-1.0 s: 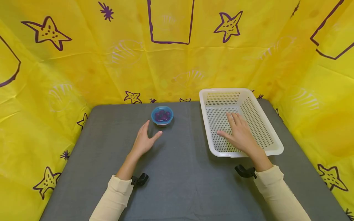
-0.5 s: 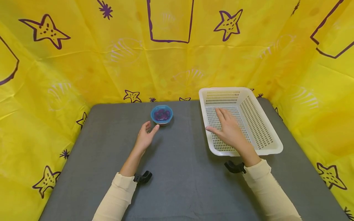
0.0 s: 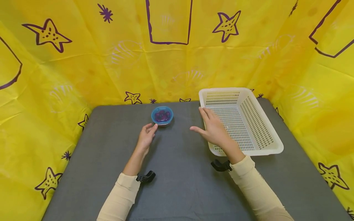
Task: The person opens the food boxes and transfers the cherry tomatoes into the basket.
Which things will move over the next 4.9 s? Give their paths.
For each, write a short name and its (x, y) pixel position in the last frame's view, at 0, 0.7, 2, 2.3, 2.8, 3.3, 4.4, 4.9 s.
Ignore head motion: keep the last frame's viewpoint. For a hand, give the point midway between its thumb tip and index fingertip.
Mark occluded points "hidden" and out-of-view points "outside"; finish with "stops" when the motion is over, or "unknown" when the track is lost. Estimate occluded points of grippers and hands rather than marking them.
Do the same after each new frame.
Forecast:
blue plastic lid: (162, 115) (162, 115) (161, 115) (161, 115) (161, 116) (161, 116) (156, 109) (156, 110)
right hand: (193, 118) (174, 117) (163, 123) (162, 124) (163, 124) (163, 125) (159, 110) (158, 108)

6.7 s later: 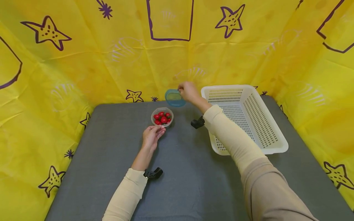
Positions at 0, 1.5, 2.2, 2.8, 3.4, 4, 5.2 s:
blue plastic lid: (175, 98) (181, 109) (180, 111) (180, 114) (178, 116) stops
right hand: (176, 90) (182, 98) (185, 104) (182, 108) (182, 110) (182, 105) (163, 112)

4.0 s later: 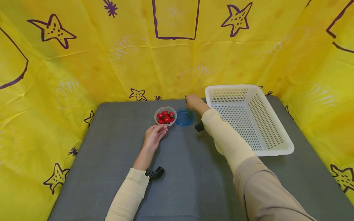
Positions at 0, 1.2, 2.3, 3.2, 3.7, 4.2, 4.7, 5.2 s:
red cherry tomato: (167, 119) (167, 119) (165, 120) (166, 119) (167, 115) (170, 108) (176, 99) (192, 89)
right hand: (186, 105) (167, 111) (164, 122) (163, 122) (162, 118) (164, 111) (171, 102) (188, 91)

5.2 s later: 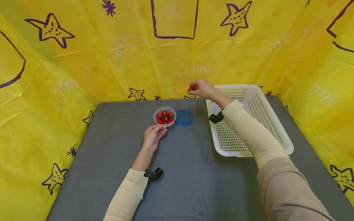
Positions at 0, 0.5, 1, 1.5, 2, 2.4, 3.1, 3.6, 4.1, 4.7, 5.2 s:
red cherry tomato: (191, 89) (211, 87) (216, 96) (214, 102) stops
right hand: (187, 91) (206, 89) (213, 99) (212, 105) (214, 102) (213, 95) (196, 89) (177, 93) (162, 101) (155, 114) (155, 116)

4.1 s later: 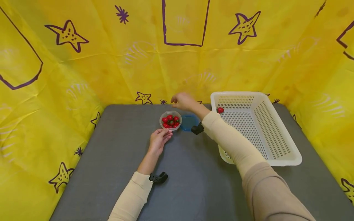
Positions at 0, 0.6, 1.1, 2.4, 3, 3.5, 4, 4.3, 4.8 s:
red cherry tomato: (165, 120) (165, 120) (165, 118) (176, 106) (190, 99) (203, 90) (216, 92) (222, 96) (228, 105)
right hand: (169, 105) (162, 118) (161, 119) (172, 108) (187, 100) (200, 92) (214, 92) (220, 96) (227, 106)

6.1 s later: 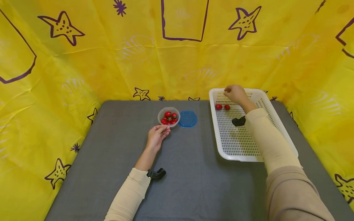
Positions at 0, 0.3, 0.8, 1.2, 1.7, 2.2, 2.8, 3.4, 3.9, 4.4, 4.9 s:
red cherry tomato: (168, 114) (168, 114) (168, 114) (168, 114) (168, 114) (167, 115) (165, 115) (165, 115) (165, 113) (169, 109) (180, 100)
right hand: (224, 91) (215, 87) (191, 91) (176, 98) (165, 110) (164, 115) (162, 116) (162, 116) (162, 114) (165, 111) (176, 103)

